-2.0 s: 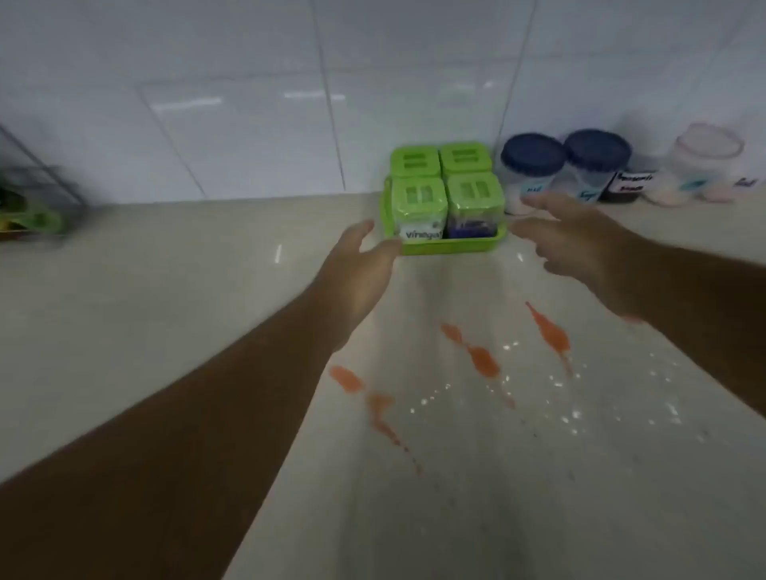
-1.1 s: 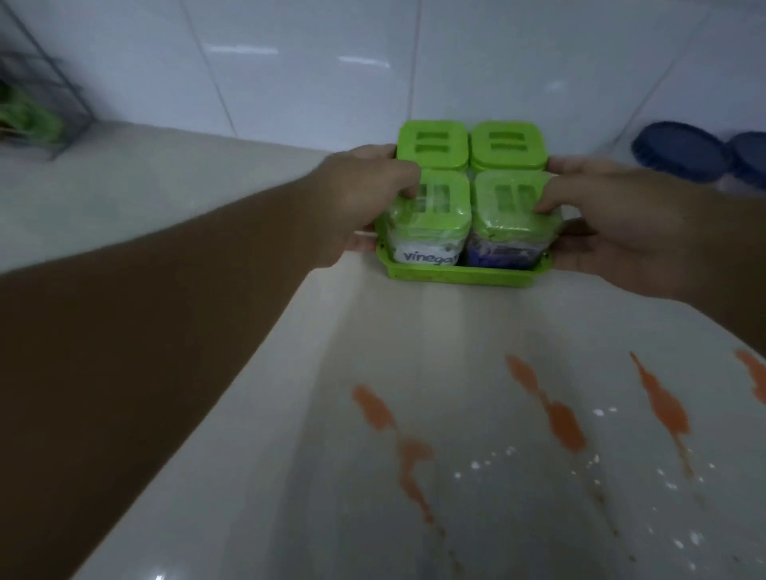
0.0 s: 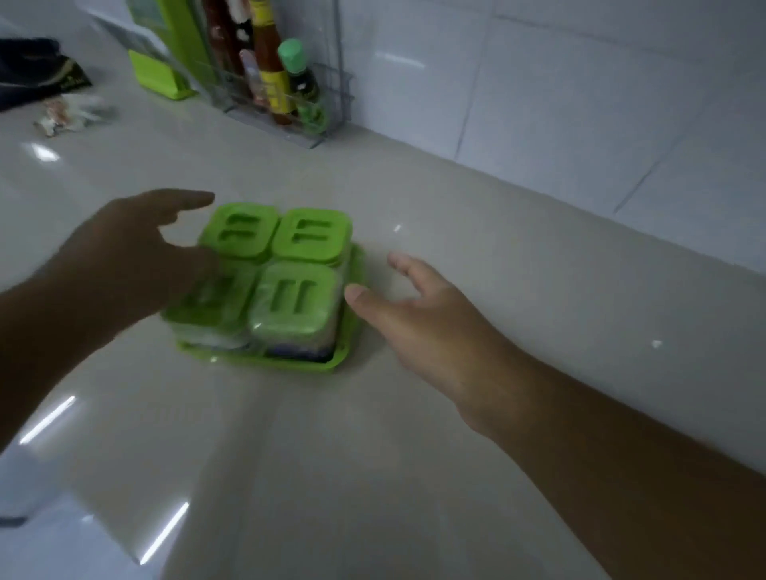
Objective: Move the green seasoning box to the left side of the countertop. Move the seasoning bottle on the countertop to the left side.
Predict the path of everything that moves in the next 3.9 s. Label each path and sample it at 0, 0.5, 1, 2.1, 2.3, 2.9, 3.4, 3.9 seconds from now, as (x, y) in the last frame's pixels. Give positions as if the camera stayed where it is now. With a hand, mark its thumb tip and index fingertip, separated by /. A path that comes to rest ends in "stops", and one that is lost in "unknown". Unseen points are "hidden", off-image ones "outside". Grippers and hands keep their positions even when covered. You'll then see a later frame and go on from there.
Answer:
blue-lidded jar: outside outside outside (418, 197) (414, 201) hidden hidden (399, 196)
blue-lidded sugar jar: outside outside outside (481, 205) (478, 208) hidden hidden (484, 204)
left hand: (232, 245)/(234, 184) outside outside (442, 196)/(422, 155) (436, 204)/(416, 165) outside outside outside
right hand: (350, 285)/(382, 244) outside outside (467, 217)/(485, 173) (459, 224)/(483, 178) outside outside outside

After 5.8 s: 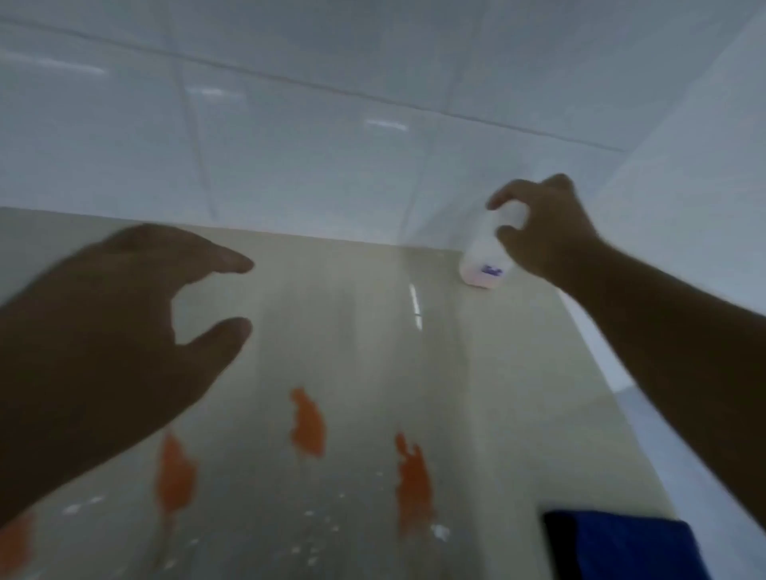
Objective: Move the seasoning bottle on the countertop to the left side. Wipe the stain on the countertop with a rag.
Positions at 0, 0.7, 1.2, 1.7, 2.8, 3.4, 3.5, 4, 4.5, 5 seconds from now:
blue rag with black edge: (625, 547) (625, 547) (625, 547) (625, 547) outside (461, 574) outside (426, 428) outside (412, 564)

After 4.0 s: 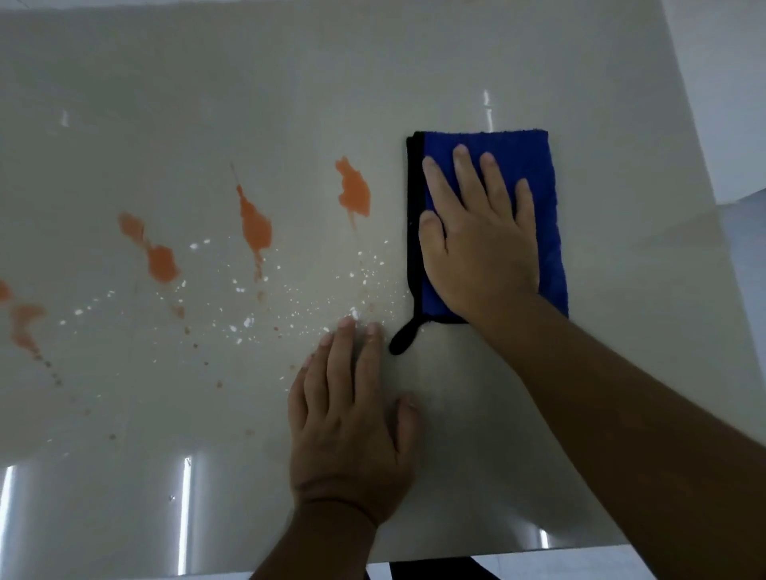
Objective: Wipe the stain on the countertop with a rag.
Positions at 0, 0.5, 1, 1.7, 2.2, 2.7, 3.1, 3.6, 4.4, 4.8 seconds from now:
blue rag with black edge: (486, 225) (472, 374) (419, 429) (326, 274) (295, 240) (324, 389) (244, 197) (183, 370) (48, 306) (42, 380)
left hand: (399, 398)/(364, 333) (393, 401)/(368, 334) (276, 421)/(226, 351) (250, 392)/(221, 335) (256, 391)/(224, 336) (251, 389)/(223, 336) (250, 386)/(222, 335) (236, 391)/(203, 335) (81, 387)/(55, 337) (91, 394)/(62, 339)
right hand: (431, 219)/(435, 168) (430, 351)/(428, 292) (379, 375)/(396, 302) (320, 262)/(336, 200) (292, 242)/(305, 182) (320, 408)/(328, 326) (240, 200)/(245, 141) (246, 335)/(253, 267) (165, 302)/(186, 236) (160, 379)/(181, 306)

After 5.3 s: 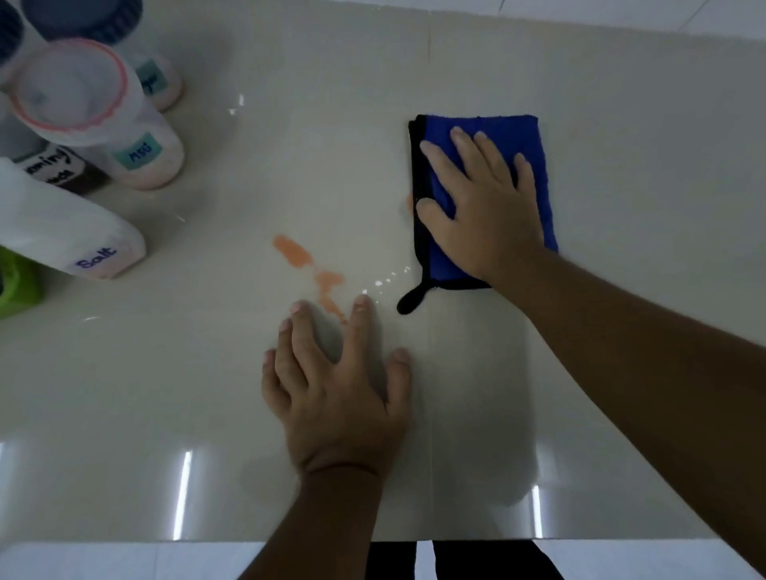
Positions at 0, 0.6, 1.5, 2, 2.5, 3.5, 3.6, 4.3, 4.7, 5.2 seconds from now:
blue rag with black edge: (481, 201) (433, 268) (326, 212) (330, 314) (367, 390) (424, 329) (400, 240) (472, 253) (499, 203) (551, 168)
left hand: (393, 358)/(356, 307) (246, 351)/(193, 298) (228, 341)/(190, 297) (221, 341)/(190, 297) (218, 342)/(190, 298) (284, 281)/(260, 232) (288, 259)/(268, 217) (302, 258)/(271, 214) (311, 261)/(275, 215) (420, 245)/(392, 197)
right hand: (428, 203)/(434, 150) (371, 277)/(382, 215) (261, 219)/(274, 152) (257, 335)/(264, 260) (304, 421)/(308, 334) (353, 337)/(355, 268) (339, 239)/(336, 183) (409, 261)/(416, 198) (444, 196)/(456, 142) (499, 157)/(512, 106)

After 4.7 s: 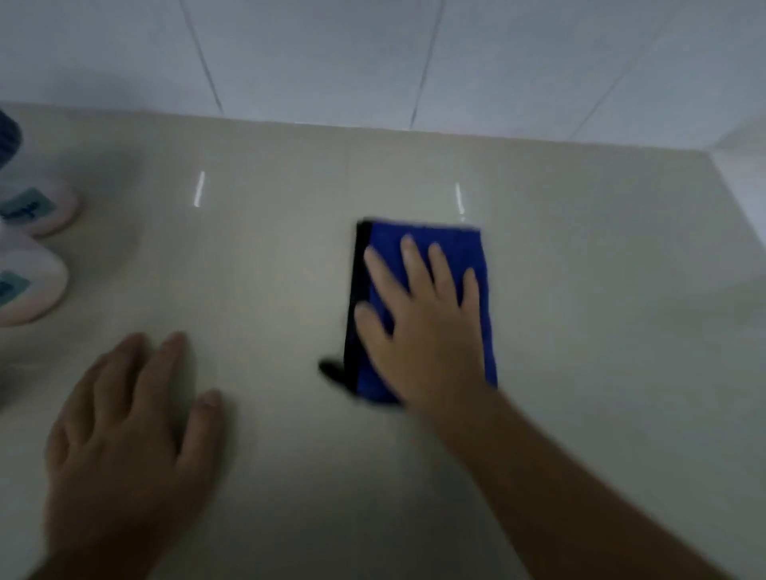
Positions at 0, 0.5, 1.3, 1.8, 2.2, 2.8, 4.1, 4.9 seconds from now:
blue rag with black edge: (421, 311) (476, 263) (398, 254) (246, 387) (165, 256) outside (615, 479) (718, 418)
left hand: (207, 400)/(171, 342) (339, 364)/(308, 311) (335, 354)/(309, 308) (129, 384)/(117, 337) (127, 396)/(114, 338) (16, 555)/outside (384, 429)/(344, 369) (507, 359)/(463, 313)
right hand: (362, 307)/(373, 251) (419, 262)/(427, 213) (354, 267)/(351, 216) (210, 433)/(207, 349) (160, 258)/(168, 203) outside/(111, 477) (505, 468)/(505, 394) (599, 434)/(597, 362)

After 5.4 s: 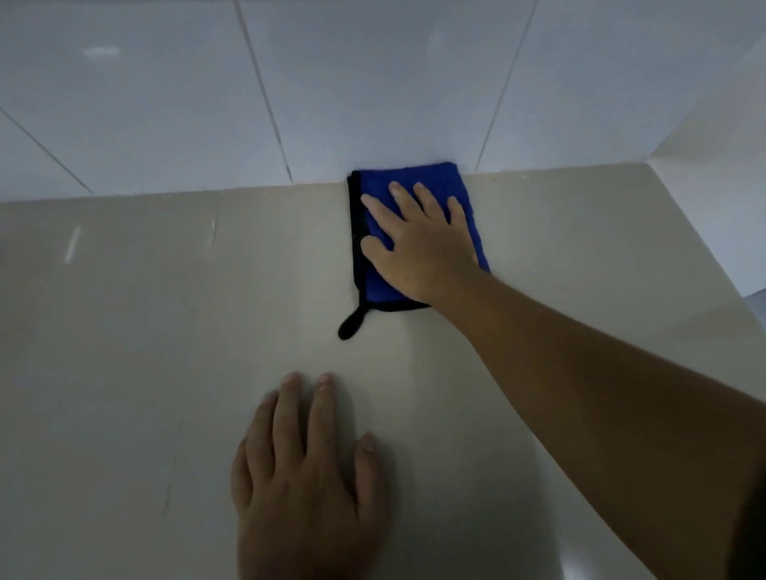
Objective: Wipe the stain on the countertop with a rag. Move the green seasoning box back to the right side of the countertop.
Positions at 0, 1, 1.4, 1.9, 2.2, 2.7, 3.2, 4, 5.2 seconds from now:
green seasoning box set: outside outside outside outside outside outside outside outside (185, 219)
blue rag with black edge: (416, 237) (581, 470) (650, 424) outside outside outside hidden hidden hidden
left hand: (368, 443)/(324, 385) (359, 450)/(321, 389) (360, 454)/(327, 395) outside/(567, 505) outside/(566, 505) outside outside unknown
right hand: (366, 240)/(369, 198) (492, 428)/(504, 345) (554, 371)/(562, 301) outside/(743, 537) outside/(739, 531) outside outside unknown

